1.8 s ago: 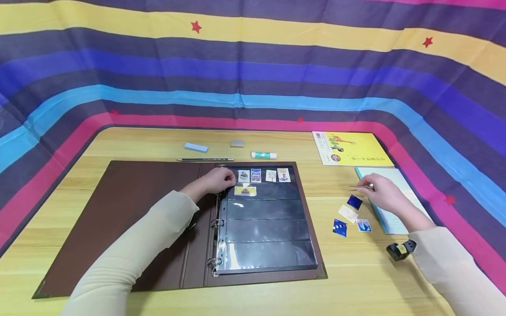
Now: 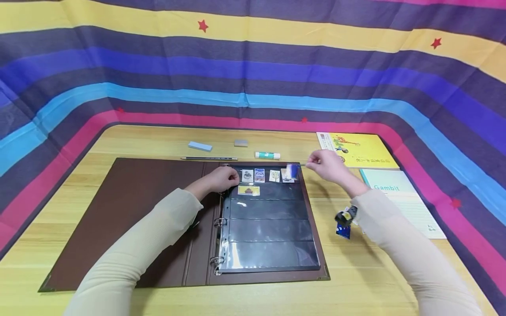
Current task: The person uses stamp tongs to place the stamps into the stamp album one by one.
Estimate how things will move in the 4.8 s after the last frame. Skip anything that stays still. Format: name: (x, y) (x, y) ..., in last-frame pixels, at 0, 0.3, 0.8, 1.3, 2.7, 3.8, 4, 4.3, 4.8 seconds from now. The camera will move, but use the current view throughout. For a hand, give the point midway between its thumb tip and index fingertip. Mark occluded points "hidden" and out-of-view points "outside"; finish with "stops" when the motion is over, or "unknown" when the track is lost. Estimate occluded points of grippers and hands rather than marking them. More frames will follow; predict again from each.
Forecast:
metal stamp tongs: (306, 164) (284, 166) (280, 177) (280, 178) (359, 203) (359, 213) (356, 211) (354, 206) (351, 204)
dark blue stamp: (293, 171) (273, 174) (267, 188) stops
cream white stamp: (352, 215) (352, 215) (352, 215) (352, 215) (352, 215) (340, 211) (339, 210) (337, 207) (335, 208)
right hand: (309, 165) (286, 168) (280, 179) (281, 181) (360, 206) (362, 217) (360, 214) (357, 211) (356, 206)

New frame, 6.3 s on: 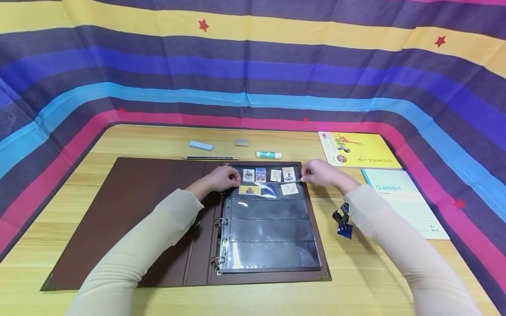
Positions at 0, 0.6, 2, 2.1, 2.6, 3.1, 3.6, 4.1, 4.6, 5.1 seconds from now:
metal stamp tongs: (301, 179) (304, 176) (346, 210) (351, 213) (361, 224) (358, 221) (314, 190) (272, 182) (260, 192) (258, 195)
blue stamp with white spots: (345, 231) (345, 231) (345, 231) (345, 231) (345, 231) (344, 228) (300, 199) (260, 190) (249, 202) (247, 207)
left hand: (237, 185) (237, 185) (237, 205) stops
right hand: (304, 180) (306, 178) (350, 213) (354, 216) (367, 228) (364, 223) (318, 192) (273, 182) (263, 192) (259, 197)

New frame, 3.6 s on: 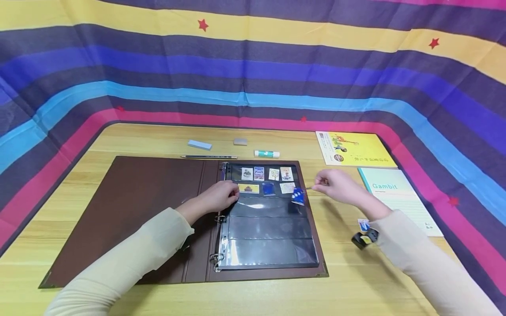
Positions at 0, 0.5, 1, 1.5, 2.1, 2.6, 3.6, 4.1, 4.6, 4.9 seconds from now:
metal stamp tongs: (311, 188) (270, 181) (259, 190) (256, 193) (281, 183) (352, 204) (359, 212) (362, 221) (347, 204) (344, 206)
blue stamp with white spots: (298, 197) (258, 189) (248, 200) (246, 206) stops
light blue and white stamp: (364, 225) (364, 225) (364, 225) (364, 225) (364, 225) (364, 225) (348, 219) (346, 218) (335, 210) (332, 211)
right hand: (316, 190) (272, 181) (262, 190) (258, 195) (282, 187) (354, 206) (362, 216) (366, 225) (349, 208) (346, 209)

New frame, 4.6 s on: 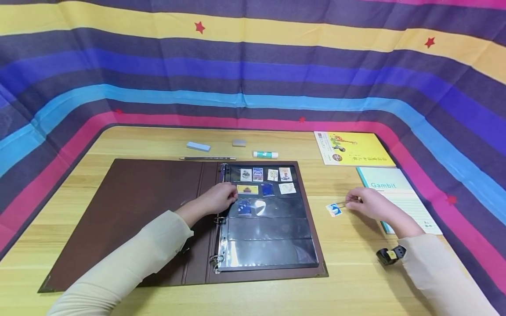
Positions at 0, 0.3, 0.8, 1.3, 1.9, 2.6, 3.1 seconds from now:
metal stamp tongs: (345, 204) (343, 205) (343, 210) (343, 207) (329, 192) (271, 183) hidden
light blue and white stamp: (334, 210) (331, 211) (330, 214) (335, 214) (319, 199) (262, 190) hidden
right hand: (348, 207) (345, 209) (346, 213) (347, 210) (332, 195) (272, 184) unknown

